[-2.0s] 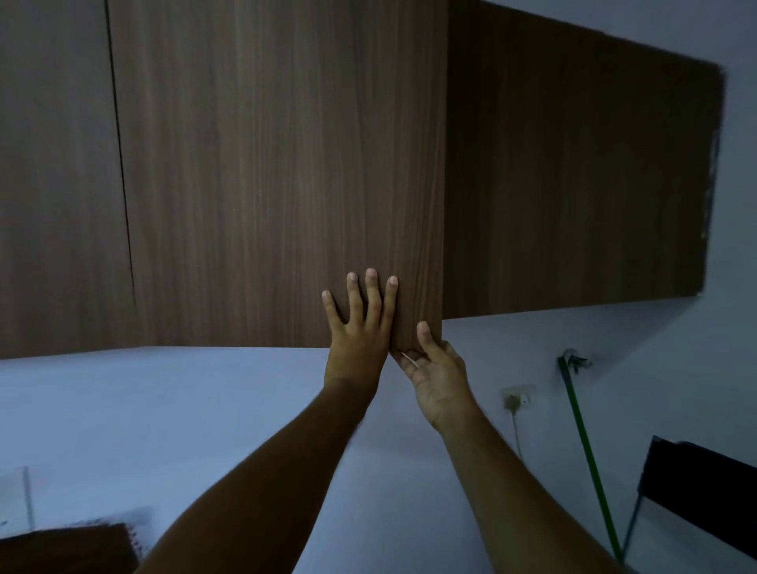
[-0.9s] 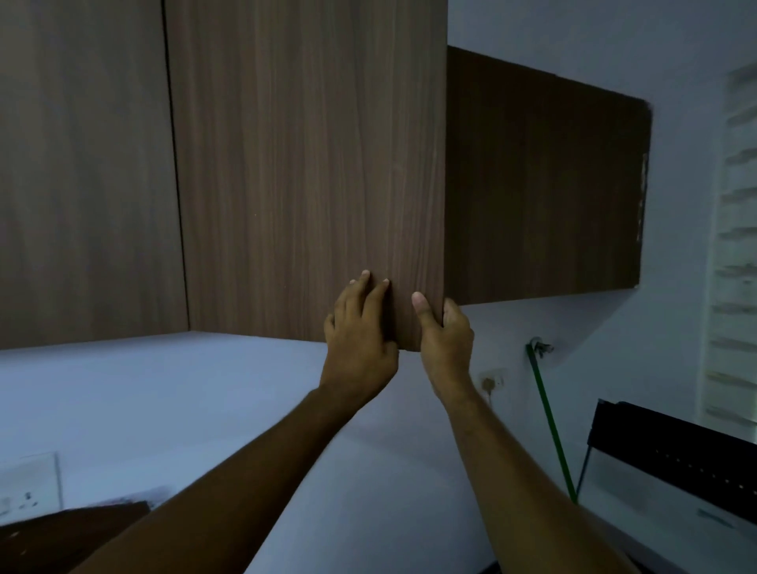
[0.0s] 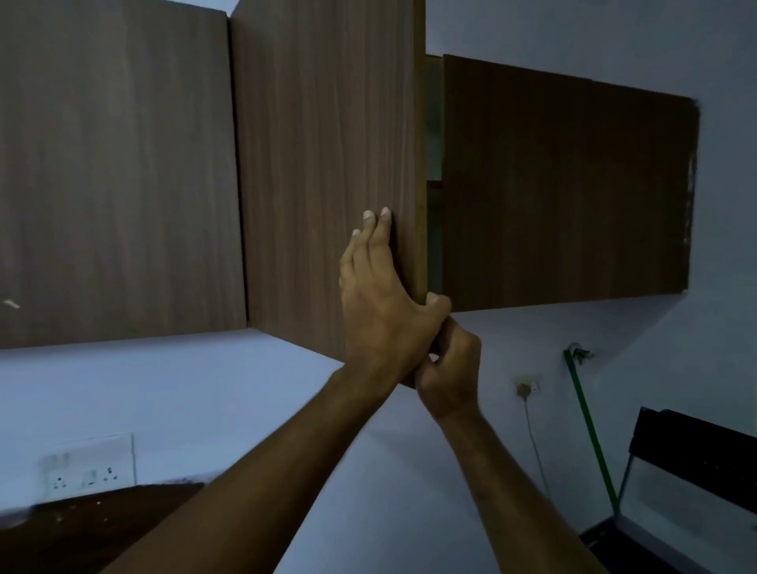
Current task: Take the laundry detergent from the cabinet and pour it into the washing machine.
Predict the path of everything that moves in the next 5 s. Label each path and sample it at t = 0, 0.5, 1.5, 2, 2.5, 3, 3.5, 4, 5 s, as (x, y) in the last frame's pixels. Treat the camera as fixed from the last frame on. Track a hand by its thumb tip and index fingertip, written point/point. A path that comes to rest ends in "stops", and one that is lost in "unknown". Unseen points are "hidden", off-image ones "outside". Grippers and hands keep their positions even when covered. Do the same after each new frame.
wooden cabinet door: (325, 172) (285, 162) (190, 172) (194, 171) (202, 222) stops
colorful detergent bag: hidden hidden (290, 257) (290, 257) (290, 257) (290, 257) (290, 257) (284, 251) (338, 260)
left hand: (440, 291)/(384, 214) (335, 256)/(297, 199) (137, 267)/(134, 231) (196, 272)/(138, 205) (330, 316)/(324, 297) (322, 290)/(318, 275) (306, 274)/(299, 262) (310, 263)/(287, 270) (321, 266)/(305, 258)
right hand: (406, 331)/(405, 318) (318, 278)/(304, 249) (126, 283)/(193, 226) (204, 291)/(209, 265) (325, 295)/(327, 280) (335, 287)/(340, 272) (311, 277)/(318, 263) (288, 283)/(305, 265) (346, 294)/(345, 289)

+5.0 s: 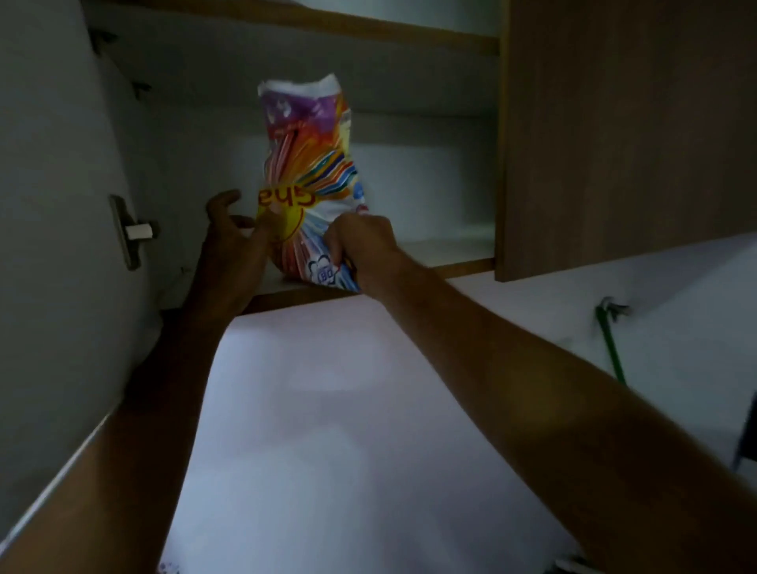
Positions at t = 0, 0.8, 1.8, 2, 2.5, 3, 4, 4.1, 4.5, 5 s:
colorful detergent bag: (310, 193) outside hidden hidden hidden hidden hidden hidden hidden hidden
left hand: (276, 208)/(243, 195) outside unknown
right hand: (331, 262)/(328, 251) outside unknown

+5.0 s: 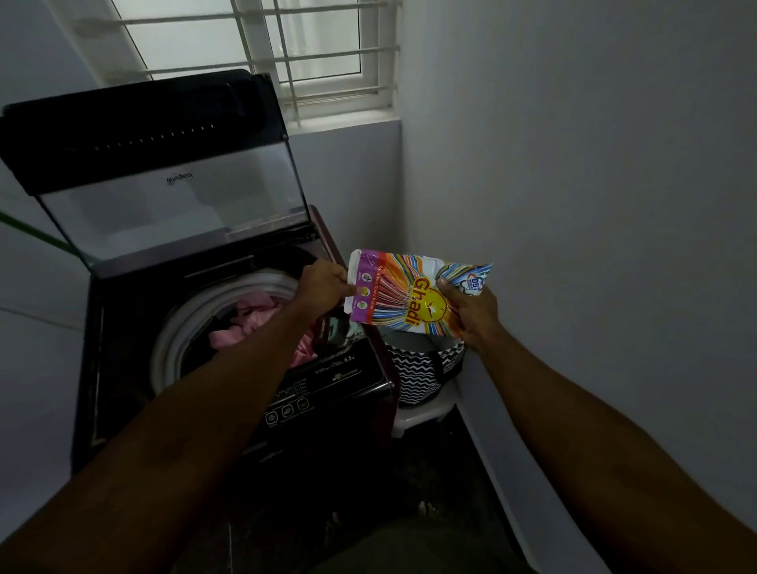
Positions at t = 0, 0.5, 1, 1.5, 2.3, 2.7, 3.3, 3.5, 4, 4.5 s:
colorful detergent bag: (412, 293) (404, 298) (394, 294) (388, 293) (383, 292) (384, 287) (383, 283) (383, 284) (384, 286) (381, 280)
left hand: (359, 293)/(347, 293) (351, 300)/(342, 294) (342, 301)/(335, 291) (338, 305)/(328, 294) (340, 307)/(327, 292) (339, 301)/(329, 289) (341, 299)/(325, 279) (341, 303)/(327, 282) (339, 305)/(318, 274) (340, 301)/(323, 281)
right hand: (437, 285)/(444, 280) (431, 287)/(439, 283) (421, 282)/(430, 277) (415, 279)/(426, 275) (411, 275)/(422, 270) (412, 270)/(424, 266) (407, 265)/(421, 261) (406, 266)/(421, 262) (406, 267)/(421, 263) (404, 260)/(417, 254)

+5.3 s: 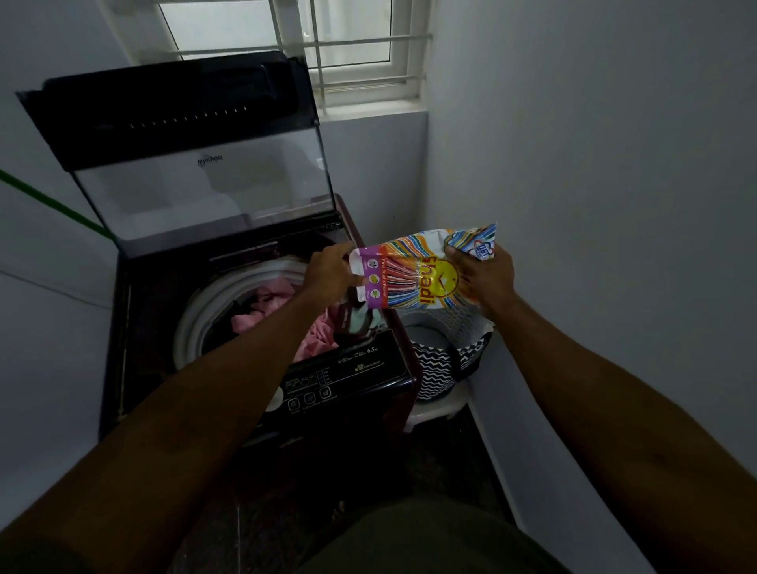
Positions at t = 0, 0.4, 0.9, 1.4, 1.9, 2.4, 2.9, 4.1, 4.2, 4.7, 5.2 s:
colorful detergent bag: (419, 270) (438, 263) (432, 244) (420, 236) (402, 238) (399, 254) (394, 236) (87, 19) outside hidden hidden
left hand: (368, 283)/(355, 249) (390, 253)/(379, 213) (408, 192)/(407, 161) (422, 169)/(432, 142) (404, 198)/(402, 187) (384, 238)/(357, 194) (366, 213)/(359, 219) (112, 126)/(40, 130) (34, 115)/outside unknown
right hand: (445, 251)/(454, 249) (470, 259)/(473, 257) (469, 253)/(443, 258) (425, 249)/(393, 269) (388, 248)/(406, 214) (397, 251)/(403, 247) (391, 246)/(393, 226) (119, 91)/(118, 74) (39, 72)/(35, 50) unknown

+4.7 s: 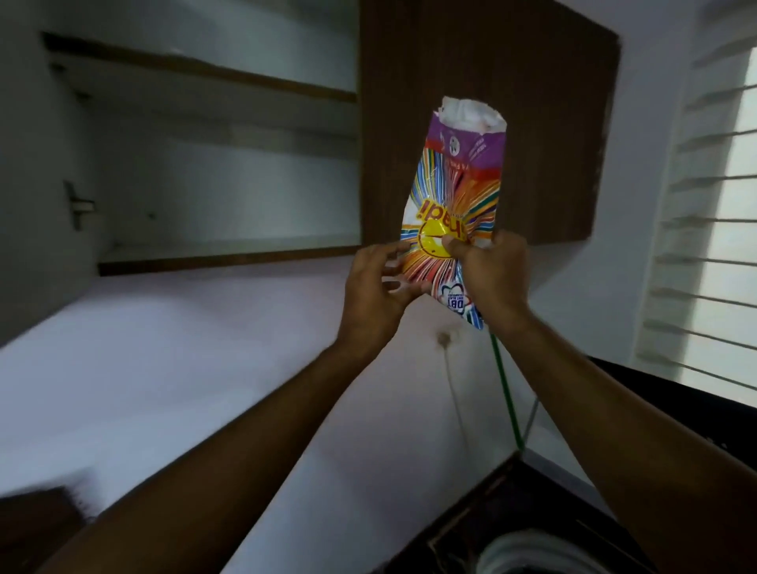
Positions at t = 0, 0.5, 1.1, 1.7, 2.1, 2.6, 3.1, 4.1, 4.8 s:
wooden cabinet door: (36, 166) (36, 166) (36, 166) (36, 166) (36, 166) (36, 166) (36, 166) (36, 166) outside
colorful detergent bag: (453, 207) (303, 149) (182, 179) (120, 170) (119, 179) (122, 179) (84, 181) hidden hidden
left hand: (431, 284)/(408, 243) (273, 201)/(260, 185) (174, 211)/(174, 196) (162, 198)/(142, 195) (167, 207)/(127, 199) (178, 223)/(124, 195) (174, 196)/(162, 180) unknown
right hand: (441, 231)/(458, 241) (302, 174)/(318, 183) (189, 199)/(206, 203) (130, 224)/(159, 211) (158, 221)/(143, 228) (157, 261)/(177, 239) (162, 215)/(182, 205) unknown

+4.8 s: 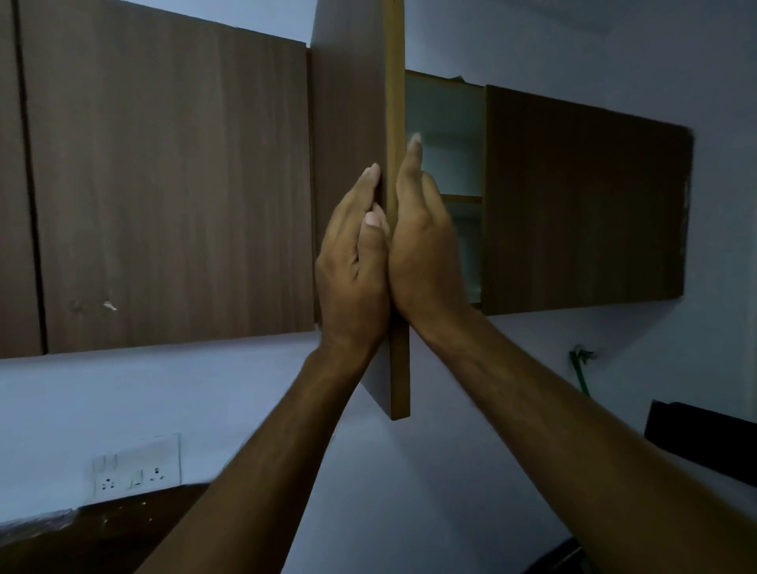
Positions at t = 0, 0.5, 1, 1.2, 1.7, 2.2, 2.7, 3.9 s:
wooden cabinet door: (361, 166) (416, 203) (414, 217) (407, 215) (390, 220) (380, 226) (386, 239) (435, 266)
left hand: (369, 218)/(367, 178) (496, 246)/(491, 208) (508, 275)/(495, 243) (497, 281)/(487, 249) (496, 270)/(494, 242) (489, 272)/(493, 248) (486, 274)/(488, 248) (537, 302)/(538, 300)
right hand: (380, 190)/(421, 130) (504, 232)/(508, 207) (501, 277)/(545, 235) (489, 282)/(535, 238) (479, 273)/(514, 242) (461, 279)/(495, 246) (454, 278)/(487, 248) (544, 304)/(552, 309)

